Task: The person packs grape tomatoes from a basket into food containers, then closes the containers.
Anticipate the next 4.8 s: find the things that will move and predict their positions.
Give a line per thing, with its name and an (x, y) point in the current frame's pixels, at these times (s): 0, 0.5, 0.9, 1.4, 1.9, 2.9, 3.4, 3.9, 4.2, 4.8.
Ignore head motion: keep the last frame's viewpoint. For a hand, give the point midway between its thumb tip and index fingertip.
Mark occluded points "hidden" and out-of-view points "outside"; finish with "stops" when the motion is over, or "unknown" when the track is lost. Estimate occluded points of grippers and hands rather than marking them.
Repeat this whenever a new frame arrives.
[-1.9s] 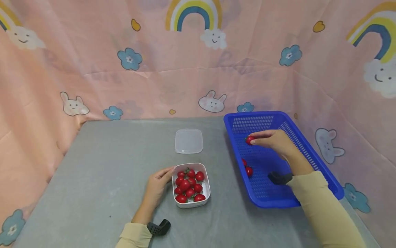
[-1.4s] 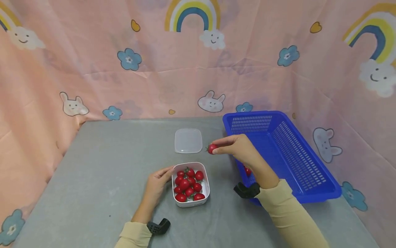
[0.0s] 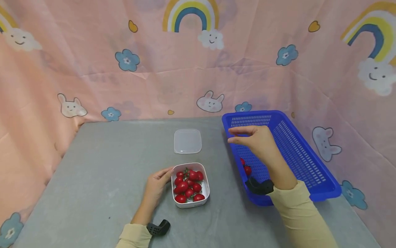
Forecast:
red grape tomato: (243, 162) (243, 162) (243, 162) (242, 161) (242, 138) (196, 163) (196, 185) stops
right hand: (233, 135) (245, 144) (244, 155) (244, 158) (247, 136) (200, 162) (195, 185) (215, 152) (242, 140) (249, 162)

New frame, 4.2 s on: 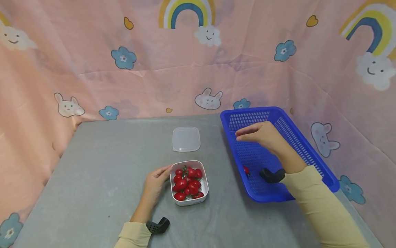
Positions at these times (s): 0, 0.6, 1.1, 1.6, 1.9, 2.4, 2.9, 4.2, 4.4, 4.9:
red grape tomato: (246, 170) (246, 170) (245, 167) (244, 158) (244, 140) (190, 155) (182, 168) stops
left hand: (179, 167) (179, 167) (179, 167) (179, 167) (179, 166) (180, 166) (180, 166) (178, 135) (178, 137) (176, 139)
right hand: (241, 137) (248, 159) (248, 166) (248, 156) (248, 139) (196, 153) (186, 167) (207, 134) (207, 136) (204, 133)

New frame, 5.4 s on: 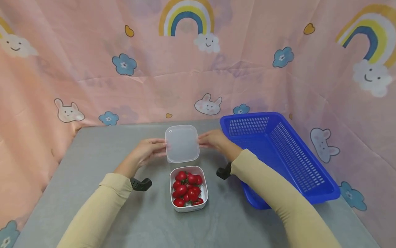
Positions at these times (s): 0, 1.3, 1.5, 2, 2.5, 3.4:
translucent square plastic lid: (182, 143) (189, 171) (189, 178) (188, 184) (188, 186) hidden
left hand: (174, 143) (179, 175) (178, 180) (178, 185) (178, 171) unknown
right hand: (204, 139) (210, 164) (210, 168) (210, 175) (207, 168) unknown

